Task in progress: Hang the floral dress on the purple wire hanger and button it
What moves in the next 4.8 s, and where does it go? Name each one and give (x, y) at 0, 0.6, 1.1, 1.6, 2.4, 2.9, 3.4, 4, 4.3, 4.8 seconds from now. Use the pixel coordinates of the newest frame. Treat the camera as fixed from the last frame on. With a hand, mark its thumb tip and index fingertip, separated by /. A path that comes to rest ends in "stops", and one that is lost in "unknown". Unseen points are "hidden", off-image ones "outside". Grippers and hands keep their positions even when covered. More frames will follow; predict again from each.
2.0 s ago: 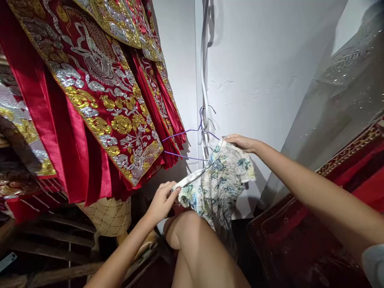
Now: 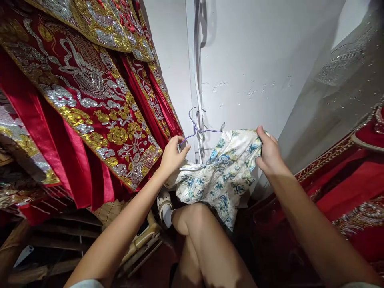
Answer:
floral dress: (221, 174) (186, 235) (224, 192) (219, 184) (199, 180) (208, 180) (204, 178) (209, 186) (201, 177) (218, 182)
purple wire hanger: (201, 140) (175, 160) (225, 145) (208, 148) (204, 150) stops
left hand: (188, 144)/(186, 142) (170, 141)/(192, 146) (184, 167)/(195, 166) (199, 189)/(196, 184) (201, 210)/(183, 203) (210, 209)/(212, 207) (212, 206)/(216, 210) (202, 149)/(204, 152) (153, 156)/(156, 159) (182, 182)/(181, 183)
right hand: (258, 129)/(247, 131) (224, 173)/(223, 153) (278, 150)/(270, 152) (263, 165)/(260, 161) (210, 202)/(211, 214) (210, 202)/(209, 212) (213, 143)/(210, 149) (208, 161)/(208, 168) (211, 191)/(211, 200) (222, 202)/(221, 211)

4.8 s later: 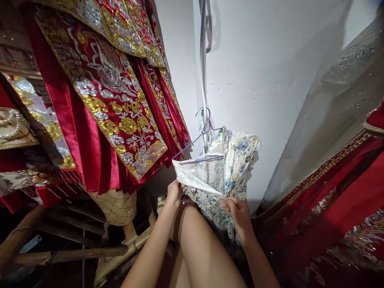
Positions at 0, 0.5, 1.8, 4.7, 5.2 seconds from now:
floral dress: (221, 180) (218, 192) (200, 183) (199, 179) (211, 183)
left hand: (185, 179)/(184, 180) (213, 179)/(215, 185) (170, 153)/(173, 150) unknown

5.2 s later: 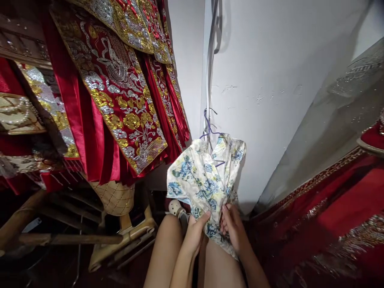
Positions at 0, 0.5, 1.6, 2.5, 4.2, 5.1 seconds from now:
floral dress: (207, 182) (209, 185) (211, 178) (208, 180) (211, 176) (222, 233)
left hand: (208, 211)/(204, 199) (200, 209)/(196, 202) (208, 216)/(209, 220) (210, 209)/(210, 213) (169, 169)/(169, 169) (217, 200)/(218, 216)
right hand: (221, 205)/(221, 216) (223, 211)/(227, 222) (208, 216)/(209, 227) (207, 150)/(207, 157) (206, 210)/(209, 223) (220, 231)/(228, 234)

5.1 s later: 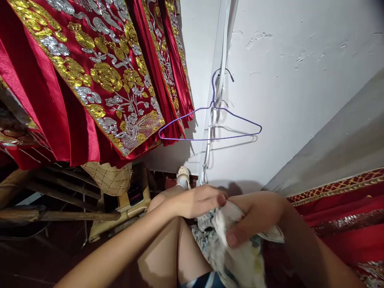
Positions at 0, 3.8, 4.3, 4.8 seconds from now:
floral dress: (231, 244) (184, 196) (202, 177) (201, 177)
purple wire hanger: (211, 124) hidden (204, 136) (204, 139)
right hand: (230, 246)/(238, 245) (265, 158)/(255, 165) (257, 151)/(251, 147) (242, 188)/(248, 182)

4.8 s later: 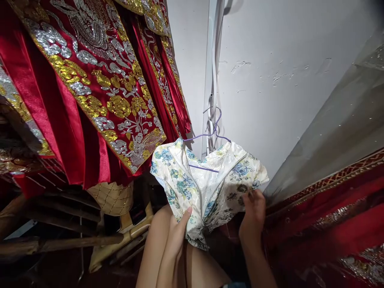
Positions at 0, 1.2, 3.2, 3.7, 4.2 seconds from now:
floral dress: (205, 186) (201, 182) (220, 192) (232, 241) (229, 219)
left hand: (190, 206)/(188, 197) (200, 225)/(181, 215) (185, 184)/(185, 185) (247, 235)/(245, 234) (190, 225)/(186, 231)
right hand: (245, 193)/(250, 187) (214, 224)/(218, 230) (227, 201)/(230, 188) (216, 218)/(213, 212) (247, 198)/(247, 196)

